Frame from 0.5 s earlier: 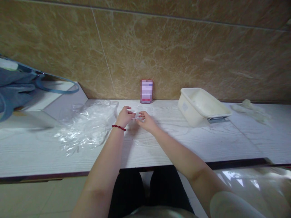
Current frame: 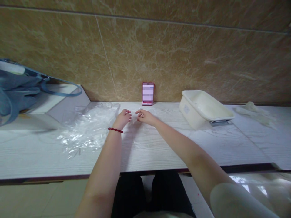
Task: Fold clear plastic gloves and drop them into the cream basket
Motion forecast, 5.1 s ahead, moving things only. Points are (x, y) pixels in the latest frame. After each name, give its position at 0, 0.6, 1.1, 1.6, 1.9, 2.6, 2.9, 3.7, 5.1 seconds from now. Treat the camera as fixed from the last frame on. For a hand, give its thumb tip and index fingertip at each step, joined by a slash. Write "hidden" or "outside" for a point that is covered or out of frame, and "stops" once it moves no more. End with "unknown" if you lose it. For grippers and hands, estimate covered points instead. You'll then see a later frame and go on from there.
clear plastic glove: (141, 127) (142, 127) (143, 128) (143, 128) (143, 128) (142, 128) (142, 129) (144, 128) (146, 140)
left hand: (130, 115)/(131, 113) (131, 121)/(132, 119) (135, 123)/(135, 120) (135, 123)/(135, 119) (136, 124)/(136, 120) (134, 124)/(135, 121) (135, 126)/(135, 120) (132, 126)/(130, 119) (135, 158)/(135, 151)
right hand: (138, 118)/(136, 114) (142, 117)/(139, 119) (142, 116)/(140, 119) (144, 121)/(142, 120) (145, 122)/(144, 122) (140, 122)/(139, 120) (138, 128)/(138, 122) (162, 131)/(159, 127) (160, 151)/(157, 148)

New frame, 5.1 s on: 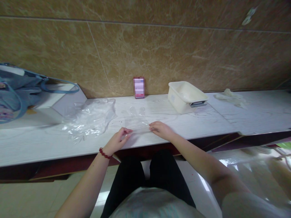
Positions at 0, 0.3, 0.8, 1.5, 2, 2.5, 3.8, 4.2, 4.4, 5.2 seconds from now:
clear plastic glove: (139, 122) (136, 120) (135, 115) stops
left hand: (131, 136)/(131, 132) (127, 128)/(126, 127) (125, 111)/(125, 112) (127, 111)/(125, 109) (127, 115)/(126, 110) (126, 117)/(124, 113) (130, 113)/(131, 110) (131, 115)/(133, 110) (132, 116)/(133, 110) (130, 116)/(125, 111)
right hand: (151, 131)/(149, 130) (147, 121)/(146, 122) (140, 110)/(143, 112) (144, 115)/(145, 113) (144, 114)/(143, 113) (143, 113)/(143, 112) (139, 112)/(138, 110) (134, 114)/(135, 108) (134, 115)/(135, 109) (142, 113)/(145, 107)

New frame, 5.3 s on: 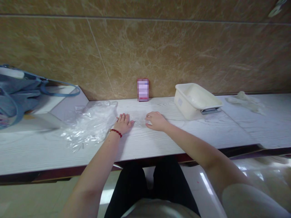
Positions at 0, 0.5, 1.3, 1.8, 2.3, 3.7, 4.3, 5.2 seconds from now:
clear plastic glove: (138, 119) (135, 120) (141, 112) (143, 117) (143, 118) (146, 117) (144, 114) (145, 114)
left hand: (132, 121)/(127, 114) (114, 111)/(116, 108) (136, 117)/(139, 116) (136, 114)/(141, 112) (136, 115)/(139, 110) (142, 118)/(140, 114) (142, 118)/(139, 108) (142, 115)/(138, 108)
right hand: (146, 124)/(146, 119) (146, 126)/(148, 127) (150, 103)/(146, 104) (149, 111)/(145, 115) (149, 113)/(146, 110) (155, 109)/(153, 110) (148, 117)/(147, 111) (153, 107)/(151, 110)

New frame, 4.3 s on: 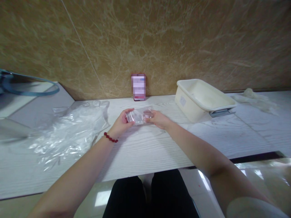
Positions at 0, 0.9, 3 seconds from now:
clear plastic glove: (140, 116) (141, 117) (148, 114)
left hand: (137, 123)/(134, 110) (137, 118)/(133, 110) (135, 115)/(138, 114)
right hand: (144, 120)/(144, 113) (151, 108)/(149, 111) (152, 105)/(151, 105)

